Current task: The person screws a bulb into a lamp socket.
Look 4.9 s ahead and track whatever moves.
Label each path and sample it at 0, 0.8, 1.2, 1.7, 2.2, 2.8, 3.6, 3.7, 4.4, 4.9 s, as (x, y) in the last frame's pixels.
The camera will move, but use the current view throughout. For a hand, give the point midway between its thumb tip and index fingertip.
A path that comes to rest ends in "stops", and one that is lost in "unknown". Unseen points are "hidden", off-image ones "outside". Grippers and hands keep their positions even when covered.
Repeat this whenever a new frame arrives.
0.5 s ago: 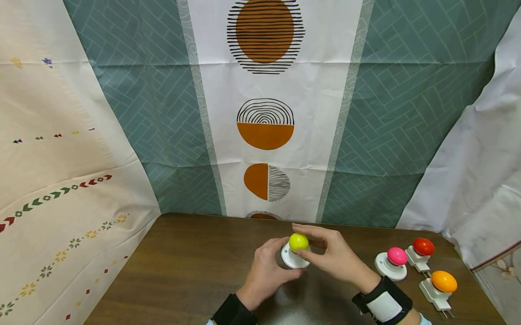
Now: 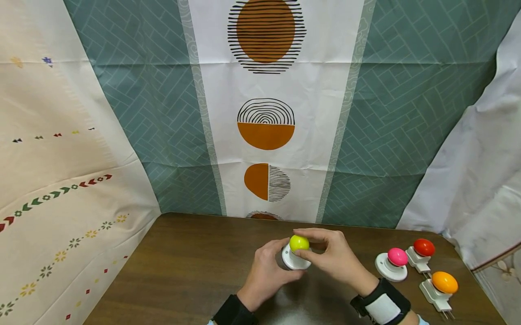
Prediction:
yellow-green light bulb: (299, 243) (299, 244) (299, 243) (301, 241) (296, 241) (288, 237) (292, 237) (292, 237) (298, 247) (307, 251)
round white lamp socket: (295, 258) (295, 259) (296, 259) (297, 256) (294, 254) (288, 250) (292, 250) (293, 251) (296, 260) (304, 265)
left hand: (297, 255) (298, 255) (298, 255) (295, 255) (292, 253) (284, 249) (288, 250) (288, 251) (290, 259) (284, 257)
right hand: (294, 243) (294, 244) (294, 244) (296, 242) (294, 241) (300, 240) (297, 249) (297, 250) (293, 261) (302, 266)

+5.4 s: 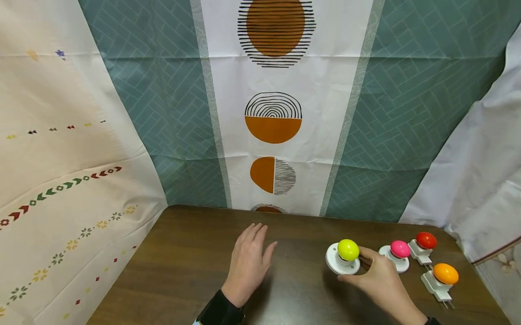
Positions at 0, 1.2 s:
yellow-green light bulb: (348, 250) (404, 275)
round white lamp socket: (343, 261) (401, 288)
right hand: (342, 264) (403, 292)

